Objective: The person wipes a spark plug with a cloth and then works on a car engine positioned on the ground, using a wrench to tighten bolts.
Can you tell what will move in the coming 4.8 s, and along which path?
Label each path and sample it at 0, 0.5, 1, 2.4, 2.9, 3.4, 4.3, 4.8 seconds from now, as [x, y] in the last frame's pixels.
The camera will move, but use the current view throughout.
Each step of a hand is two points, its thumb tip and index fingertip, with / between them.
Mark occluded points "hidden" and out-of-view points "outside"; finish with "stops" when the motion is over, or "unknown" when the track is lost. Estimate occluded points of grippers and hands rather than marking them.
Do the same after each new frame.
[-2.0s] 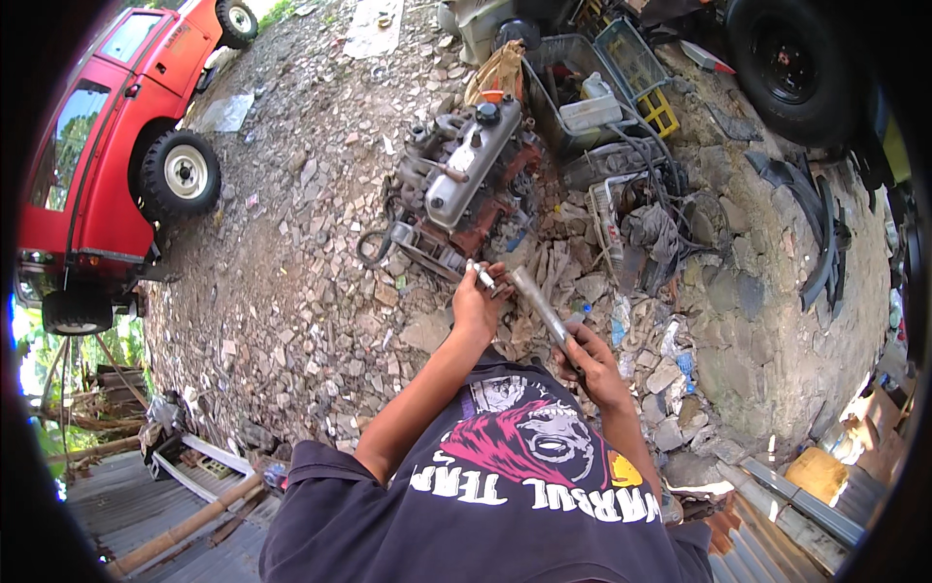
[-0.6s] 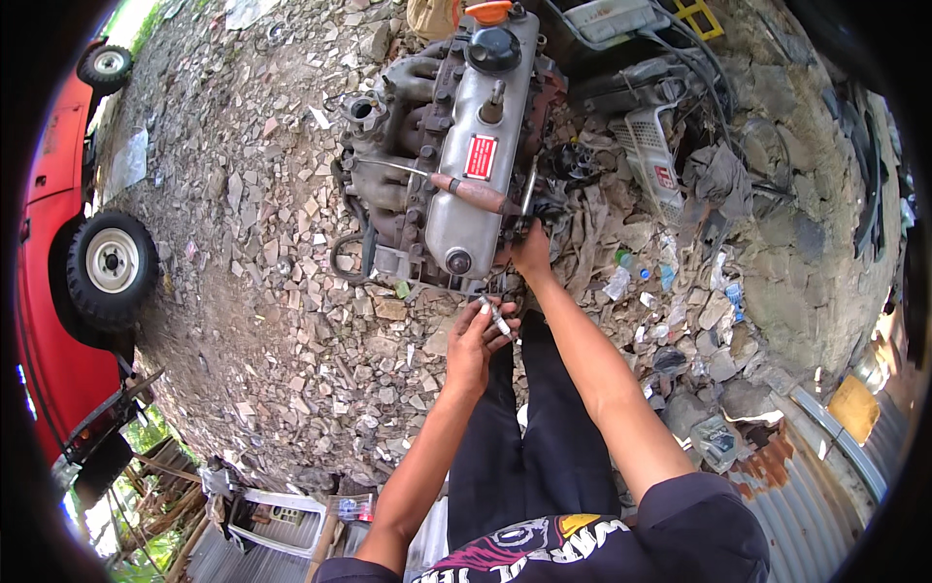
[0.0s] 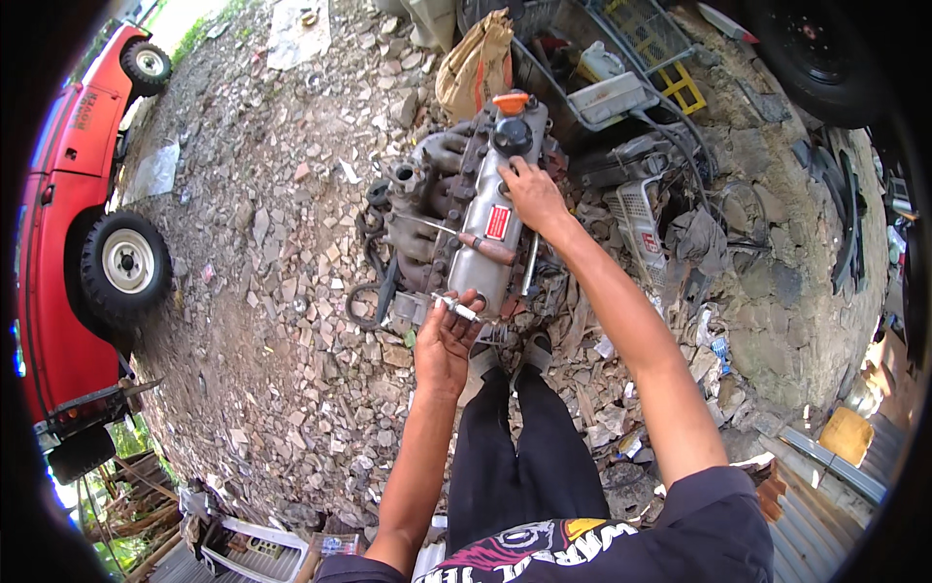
white spark plug: [459, 309] [417, 355] [427, 427] [455, 453] hidden hidden hidden hidden
dark tubular spark plug socket: [508, 173] [531, 355] [516, 506] [509, 508] [479, 459] [481, 397] [590, 233] [543, 216]
left hand: [437, 302]/[455, 295] [386, 354]/[406, 336] [404, 435]/[429, 404] [448, 477]/[474, 424] [425, 425]/[457, 392] [433, 370]/[457, 345] [577, 248]/[555, 238] [475, 195]/[456, 204]
right hand: [514, 192]/[509, 177] [549, 323]/[531, 342] [512, 498]/[537, 466] [521, 494]/[506, 475] [514, 435]/[485, 440] [499, 416]/[513, 383] [602, 247]/[598, 231] [549, 229]/[550, 218]

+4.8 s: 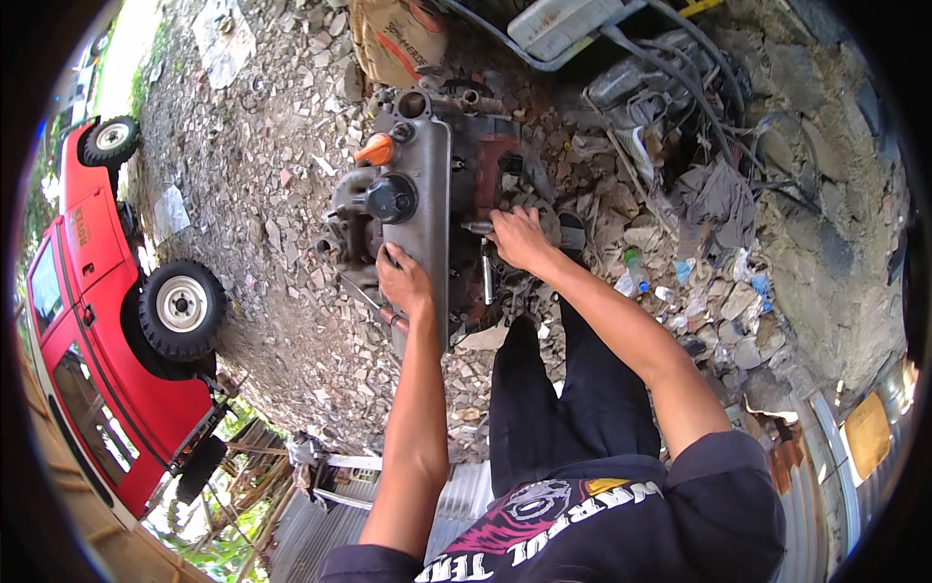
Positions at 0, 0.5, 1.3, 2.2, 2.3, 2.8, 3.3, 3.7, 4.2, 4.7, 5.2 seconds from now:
dark tubular spark plug socket: [481, 227] [464, 233] [462, 230] hidden hidden hidden hidden hidden hidden hidden hidden
right hand: [493, 236]/[495, 220] [466, 236]/[472, 226] [464, 233]/[467, 219] [463, 219]/[475, 210] [461, 219]/[473, 207] [462, 224]/[471, 208] [466, 214]/[478, 208] stops

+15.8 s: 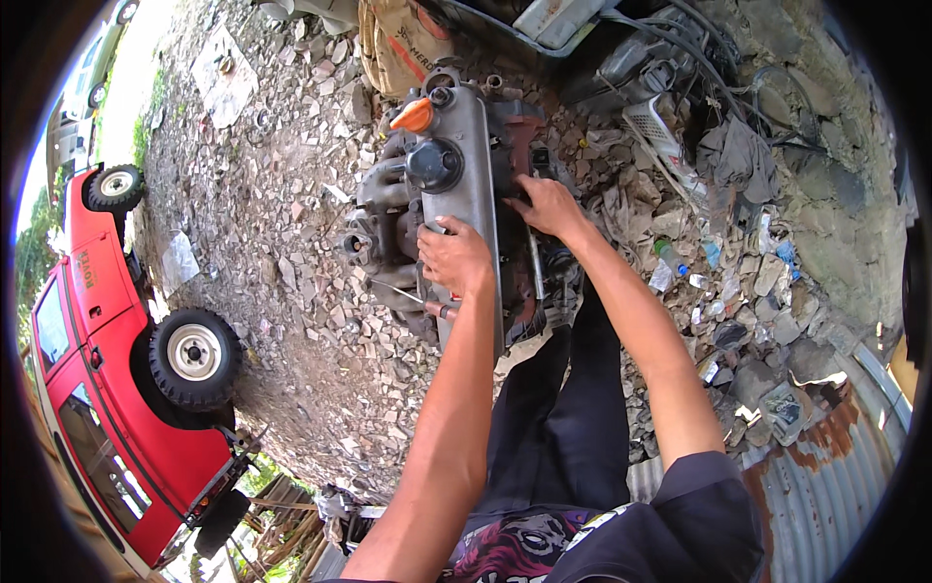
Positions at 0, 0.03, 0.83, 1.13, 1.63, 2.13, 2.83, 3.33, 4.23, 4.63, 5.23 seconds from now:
long screwdriver with reddish handle: [427, 306] [427, 306] [427, 306] [427, 306] [427, 306] [427, 306] [429, 301] [591, 248] [547, 116] [542, 116] [562, 115]
left hand: [439, 220]/[425, 231] [440, 220]/[426, 231] [449, 221]/[430, 229] [450, 222]/[430, 230] [453, 219]/[431, 229] [450, 215]/[432, 225] [430, 297]/[430, 287] [525, 277]/[531, 266] [523, 192]/[525, 189] stops
right hand: [502, 196]/[521, 187] [505, 197]/[523, 188] [515, 200]/[520, 185] [519, 204]/[525, 193] [519, 202]/[525, 187] [547, 243]/[550, 215] [468, 314]/[477, 292] [643, 284]/[638, 268] [584, 98]/[596, 73] [581, 96]/[589, 71] [606, 96]/[607, 70]

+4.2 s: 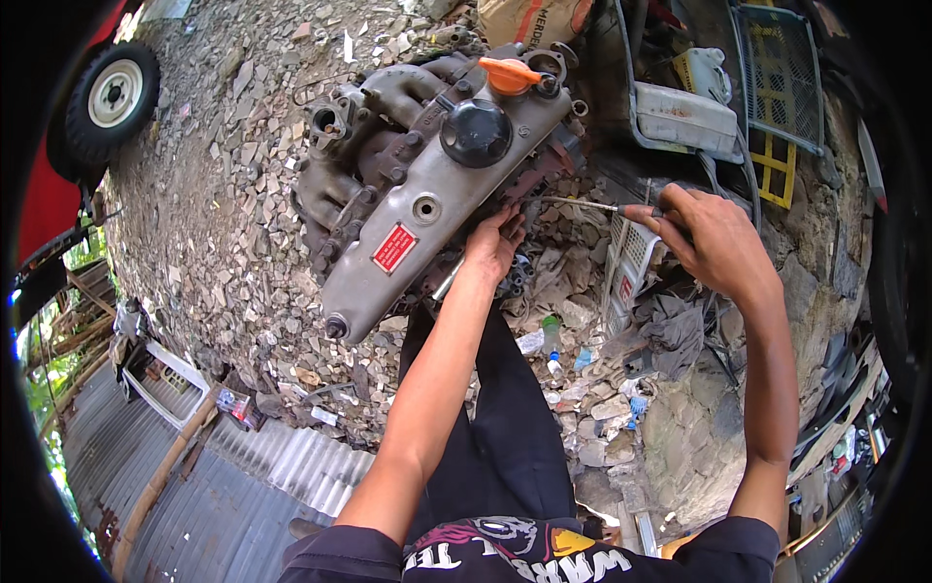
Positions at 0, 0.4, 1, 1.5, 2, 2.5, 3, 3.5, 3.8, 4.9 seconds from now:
long screwdriver with reddish handle: [619, 208] [614, 202] [624, 214] [616, 202] [601, 192] [573, 145] [553, 148] [556, 141] [565, 143] [573, 155]
right hand: [653, 223]/[680, 217] [651, 216]/[677, 208] [663, 233]/[685, 220] [652, 215]/[679, 201] [642, 203]/[668, 189] [610, 136]/[605, 108] [587, 137]/[574, 108] [578, 134]/[574, 93] [584, 136]/[586, 100] [587, 152]/[601, 129]

